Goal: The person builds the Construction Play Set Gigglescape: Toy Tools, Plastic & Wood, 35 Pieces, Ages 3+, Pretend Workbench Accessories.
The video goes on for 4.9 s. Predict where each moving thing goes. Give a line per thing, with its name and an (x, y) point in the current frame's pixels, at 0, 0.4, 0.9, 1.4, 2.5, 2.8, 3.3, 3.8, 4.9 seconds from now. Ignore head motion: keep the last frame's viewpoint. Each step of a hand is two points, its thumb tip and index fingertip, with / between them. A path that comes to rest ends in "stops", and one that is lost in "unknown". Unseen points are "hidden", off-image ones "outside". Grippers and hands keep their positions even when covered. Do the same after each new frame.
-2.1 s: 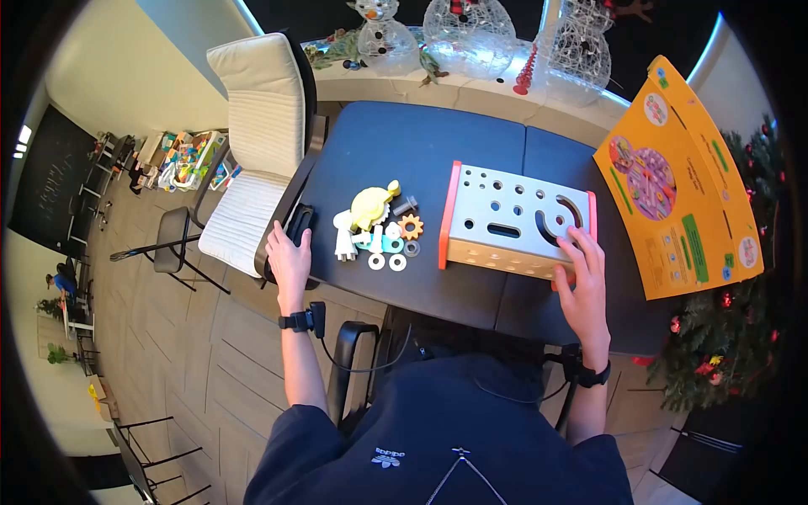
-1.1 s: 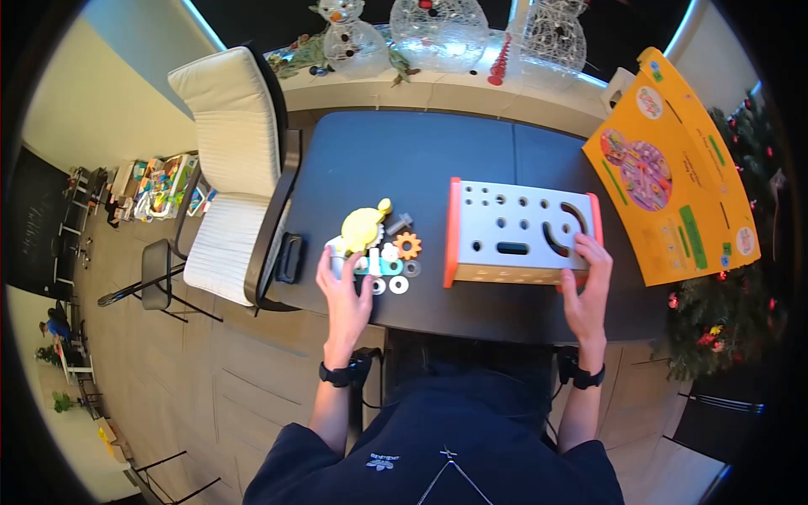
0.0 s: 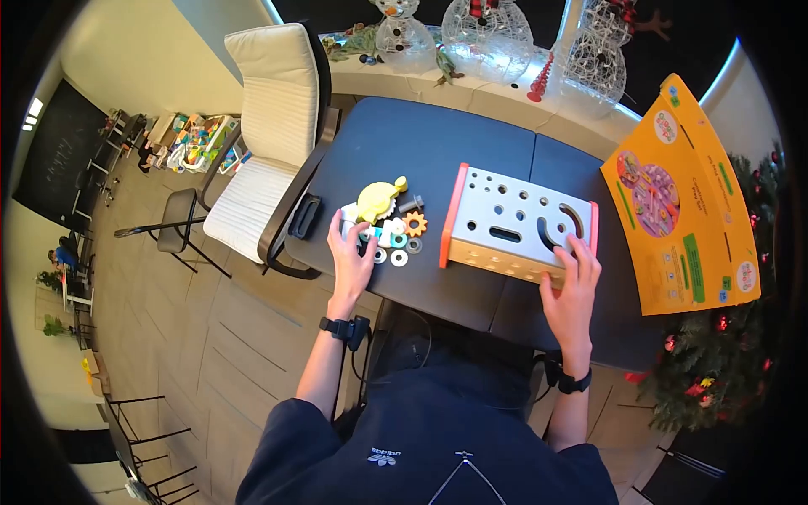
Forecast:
wooden toy toolbox with red ends: (519, 225) (519, 225) (519, 225) (519, 225) (521, 250) (526, 248) (522, 247) (516, 247) (513, 248)
white toy bolt: (370, 232) (371, 228) (434, 195) (445, 185) (433, 217) (439, 219) (447, 223) (443, 230) hidden
white toy nut: (399, 258) (399, 258) (399, 258) (399, 258) (399, 258) (399, 258) (399, 258) (401, 255) (457, 293)
left hand: (373, 239)/(366, 224) (376, 234)/(370, 220) (424, 188)/(437, 192) (434, 175)/(449, 181) (423, 206)/(437, 213) (437, 215)/(451, 214) (445, 228)/(440, 216) (405, 264)/(401, 251) (449, 309)/(444, 292)
right hand: (547, 276)/(558, 251) (550, 276)/(558, 251) (547, 277)/(563, 250) (547, 277)/(561, 251) (579, 302)/(584, 281) (586, 294)/(594, 272) (582, 282)/(585, 269) (571, 289)/(584, 273) (457, 299)/(462, 293)

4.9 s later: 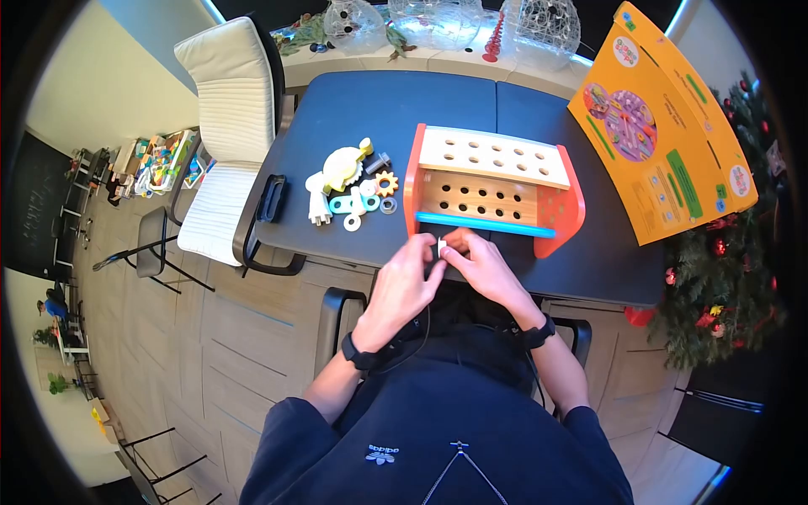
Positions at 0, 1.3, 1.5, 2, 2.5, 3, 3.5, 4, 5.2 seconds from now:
white toy nut: (442, 247) (440, 186) (439, 186) (438, 188) hidden hidden hidden hidden hidden
left hand: (436, 262)/(428, 244) (437, 143)/(432, 135) stops
right hand: (443, 250)/(447, 244) (442, 187)/(446, 185) (441, 183)/(445, 180) (446, 191)/(449, 193) (441, 193)/(447, 187) (442, 192)/(448, 189) (443, 190)/(446, 185) (442, 185)/(447, 180) (442, 192)/(449, 187)

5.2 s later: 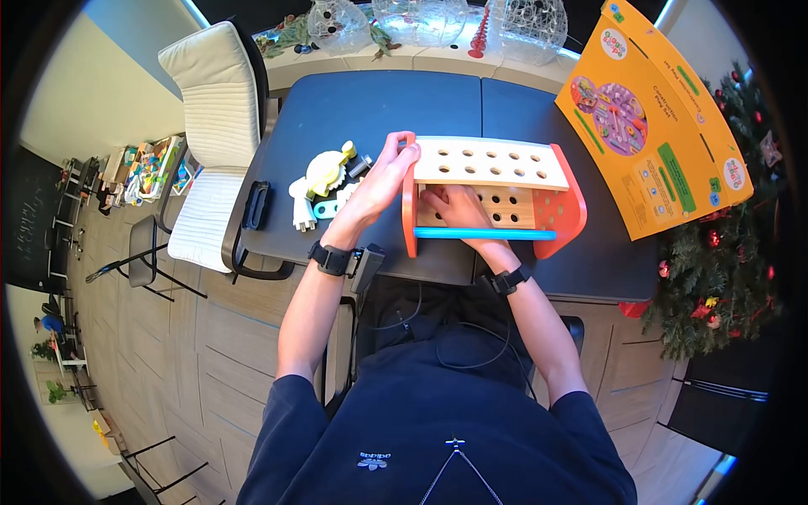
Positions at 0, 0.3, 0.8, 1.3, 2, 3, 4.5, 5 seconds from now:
wooden toy toolbox with red ends: (490, 192) (490, 191) (491, 192) (489, 191) (490, 191) (492, 192) (480, 170) (480, 170)
left hand: (418, 145)/(417, 139) (418, 146)/(416, 138) (417, 146)/(414, 138) (418, 146)/(416, 139) (416, 147)/(417, 138) (417, 189)/(401, 152) (340, 205)/(325, 190) (365, 189)/(364, 181)
right hand: (426, 194)/(433, 188) (427, 195)/(432, 188) (425, 190)/(431, 180) (425, 190)/(427, 183) (423, 189)/(424, 187) (580, 207)/(583, 181) (511, 276)/(512, 267) (446, 269)/(451, 256)

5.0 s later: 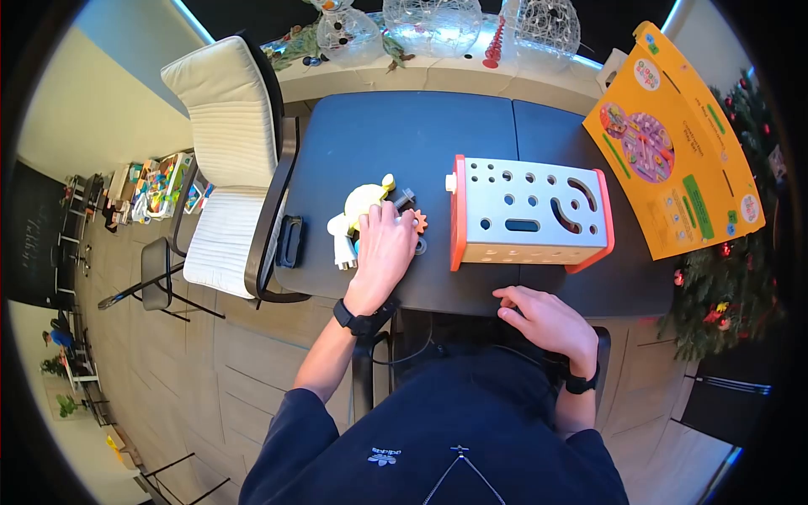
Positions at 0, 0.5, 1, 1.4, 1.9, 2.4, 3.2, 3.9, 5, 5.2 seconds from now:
long white toy bolt: hidden hidden hidden hidden (431, 274) (516, 283) (517, 264) (516, 258) stops
orange toy gear: (419, 221) (445, 222) (440, 238) (436, 253) (431, 274) (517, 286) (516, 267) (514, 254) stops
left hand: (411, 228)/(409, 219) (432, 225)/(431, 221) (441, 230)/(443, 211) (440, 232)/(445, 201) (438, 290)/(428, 248) (499, 310)/(514, 264) (510, 279)/(507, 231) (512, 268)/(507, 231) (516, 263)/(512, 225) (517, 262)/(515, 224)
right hand: (502, 313)/(502, 297) (512, 318)/(508, 301) (525, 317)/(516, 303) (527, 312)/(514, 299) (470, 294)/(460, 271) (516, 297)/(519, 276) (522, 279)/(524, 259) (518, 268)/(518, 244) (526, 268)/(524, 246) (551, 279)/(550, 259)

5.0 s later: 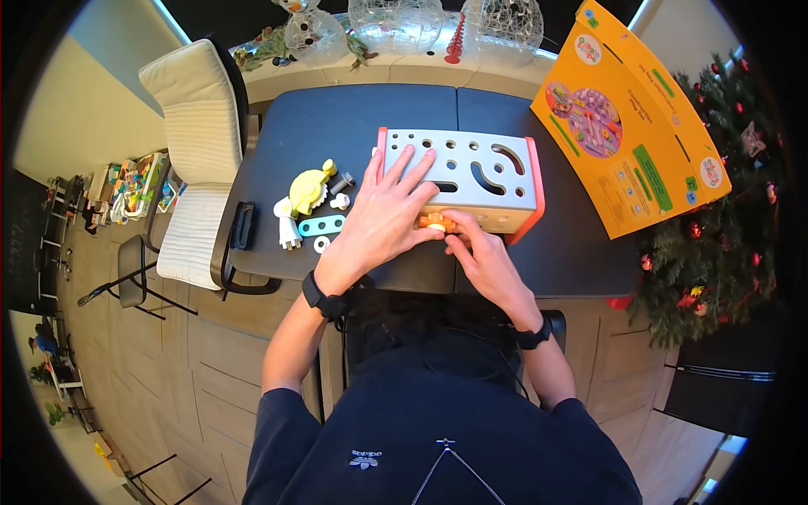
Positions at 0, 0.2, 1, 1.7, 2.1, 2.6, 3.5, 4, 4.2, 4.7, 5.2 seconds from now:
wooden toy toolbox with red ends: (460, 181) (457, 177) (456, 175) (456, 175) (456, 175) (456, 175) (458, 172) (471, 162) (468, 189) (454, 235) (448, 235)
long white toy bolt: (436, 227) (437, 224) (482, 224) stops
orange toy gear: (437, 222) (436, 216) (495, 226) stops
gray toy bolt: (341, 183) (341, 183) (341, 183) (341, 183) (346, 183) (356, 183) (435, 234) (476, 261) stops
left hand: (438, 231)/(430, 194) (438, 231)/(433, 193) (390, 254)/(374, 219) (349, 203)/(331, 196) (354, 177)/(339, 175) (373, 200)/(359, 198) (477, 232)/(476, 254) (415, 232)/(418, 213) (418, 229)/(408, 186) (414, 267)/(404, 217) (369, 235)/(359, 223)
right hand: (450, 238)/(447, 216) (475, 247)/(470, 225) (492, 221)/(485, 194) unknown

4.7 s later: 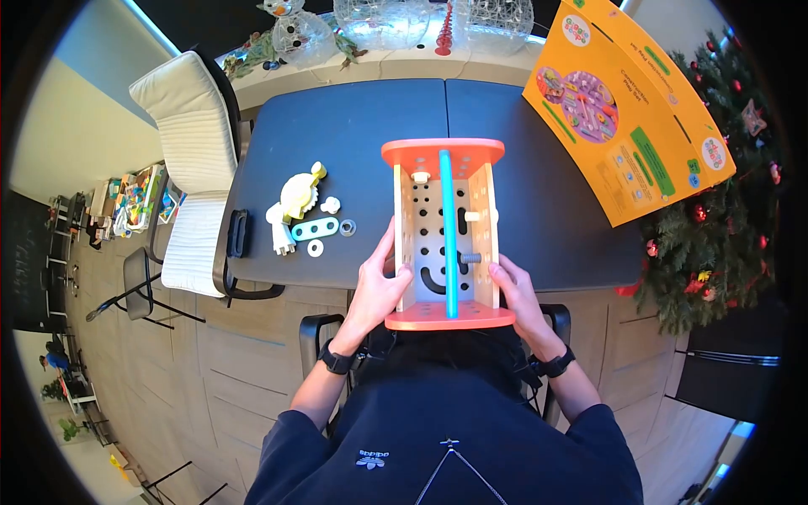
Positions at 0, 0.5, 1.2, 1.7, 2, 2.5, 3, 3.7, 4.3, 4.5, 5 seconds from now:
gray toy nut: (347, 227) (347, 227) (375, 227) (454, 259) (462, 261) (461, 263) (463, 263) stops
left hand: (406, 267)/(393, 217) (359, 237)/(349, 225) (378, 237)/(367, 225) (437, 265)/(435, 252) (459, 271)/(445, 260) (457, 273)/(443, 265) (459, 270)/(446, 265) (457, 272)/(445, 262) (462, 263)/(451, 254) (463, 265)/(450, 259) (470, 262)/(456, 259)

